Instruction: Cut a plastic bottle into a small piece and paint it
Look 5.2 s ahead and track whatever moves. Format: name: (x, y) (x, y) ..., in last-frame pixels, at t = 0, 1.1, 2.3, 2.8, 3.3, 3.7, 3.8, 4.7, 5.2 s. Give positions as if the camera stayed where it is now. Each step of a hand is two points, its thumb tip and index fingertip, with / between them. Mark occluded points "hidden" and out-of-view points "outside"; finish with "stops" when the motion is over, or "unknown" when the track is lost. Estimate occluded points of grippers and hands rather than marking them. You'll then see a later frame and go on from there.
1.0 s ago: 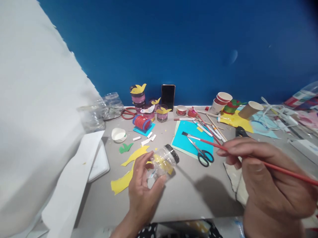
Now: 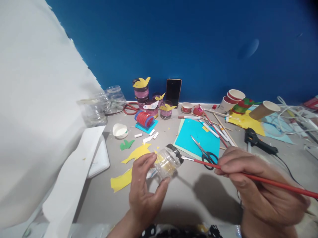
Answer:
red paintbrush with black tip: (244, 176) (253, 178) (256, 181) (254, 185) (260, 187) (259, 190) (261, 190) (267, 193) (270, 201)
left hand: (162, 174)/(156, 158) (163, 174)/(157, 157) (163, 176)/(157, 159) (161, 175)/(152, 158) (159, 173)/(150, 157) (158, 173)/(150, 158) (159, 173)/(150, 158) (156, 172)/(150, 158) (158, 172)/(154, 160)
right hand: (228, 176)/(221, 174) (230, 177)/(223, 175) (232, 179)/(225, 178) (232, 183)/(224, 181) (240, 186)/(231, 183) (230, 183)/(223, 183) (235, 184)/(228, 182) (239, 188)/(230, 186) (238, 195)/(228, 190)

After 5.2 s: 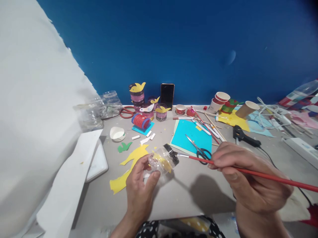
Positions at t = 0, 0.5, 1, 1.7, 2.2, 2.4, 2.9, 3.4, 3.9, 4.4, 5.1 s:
clear plastic bottle piece with black rim: (163, 161) (167, 162) (167, 162) (166, 163) (166, 163) (166, 162) (164, 163) (164, 162) (164, 162) (155, 156) (168, 120)
red paintbrush with black tip: hidden hidden (231, 190) hidden hidden hidden hidden hidden hidden (248, 141) (250, 116)
left hand: (157, 167)/(152, 158) (157, 170)/(155, 161) (158, 169)/(156, 162) (157, 168)/(158, 163) (157, 168)/(158, 163) (157, 167)/(158, 163) (153, 163)/(157, 168) (152, 164)/(156, 171) (153, 164)/(157, 171) (146, 156)/(152, 157) (167, 132)/(154, 118)
right hand: (222, 171)/(215, 169) (227, 178)/(220, 175) (228, 183)/(224, 181) (227, 180)/(220, 179) (229, 186)/(224, 184) (224, 187)/(219, 185) (224, 191)/(219, 189) (226, 191)/(221, 189) (225, 192)/(218, 191) unknown

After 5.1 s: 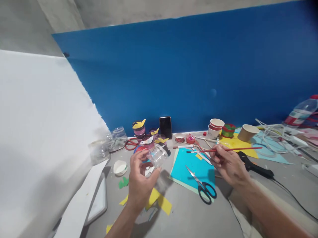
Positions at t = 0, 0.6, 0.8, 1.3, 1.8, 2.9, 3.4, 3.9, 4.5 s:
clear plastic bottle piece with black rim: (159, 154) (152, 157) (152, 156) (148, 154) (147, 154) (166, 168) (179, 173) (193, 179) (187, 174)
red paintbrush with black tip: (224, 150) (215, 151) (220, 161) (185, 164) (178, 160) hidden hidden (176, 155) (176, 155)
left hand: (158, 167)/(147, 153) (146, 157)/(151, 161) (146, 157)/(151, 161) (141, 156)/(147, 159) (140, 155)/(145, 159) (151, 171)/(164, 167) unknown
right hand: (215, 145)/(213, 150) (204, 149)/(204, 154) (199, 156)/(197, 157) (185, 155)/(179, 152) (183, 153)/(178, 150) unknown

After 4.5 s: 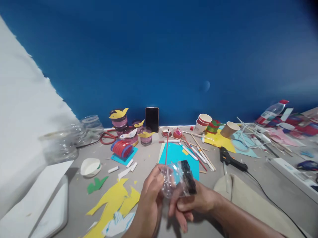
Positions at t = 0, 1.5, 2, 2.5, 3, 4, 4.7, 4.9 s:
clear plastic bottle piece with black rim: (178, 180) (153, 150) stops
red paintbrush with pink tip: hidden (222, 117) (194, 122) (191, 123) (190, 124) (201, 119) (201, 116) (198, 120)
left hand: (168, 173)/(175, 173) (147, 149)/(150, 151) (148, 150)/(149, 154) (149, 150)/(150, 154) (149, 150)/(150, 154) (150, 150)/(150, 153) (148, 153)/(155, 154) (149, 154)/(157, 155)
right hand: (177, 210)/(168, 220) (205, 118)/(198, 119) (186, 125)/(186, 125) (188, 126)/(185, 126) (185, 125)/(185, 128) (195, 117)/(194, 125) (194, 111)/(193, 120) (184, 121)/(185, 129)

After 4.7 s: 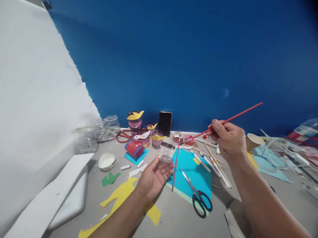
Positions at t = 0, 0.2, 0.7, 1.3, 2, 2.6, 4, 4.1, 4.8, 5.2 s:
red paintbrush with pink tip: (219, 124) (216, 128) (214, 132) (213, 135) (220, 134) (223, 141) (232, 146) (230, 146) (235, 146) (234, 146)
right hand: (212, 119)/(209, 127) (200, 128)/(200, 136) (193, 135)/(194, 144) (190, 138)/(191, 147) (199, 138)/(197, 146) (193, 147)/(191, 152) (195, 149)/(192, 154) (193, 150)/(191, 155) (196, 149)/(192, 154) (197, 150)/(194, 154)

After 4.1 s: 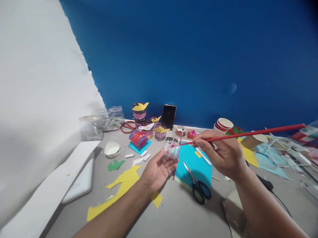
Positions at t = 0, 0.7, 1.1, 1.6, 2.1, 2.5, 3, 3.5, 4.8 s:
right hand: (199, 139)/(195, 144) (201, 139)/(197, 142) (202, 139)/(199, 142) (198, 143)/(196, 147) (195, 145)/(194, 148) (198, 144)/(196, 148) (198, 143)/(195, 146) (204, 140)/(202, 147) (206, 137)/(202, 139)

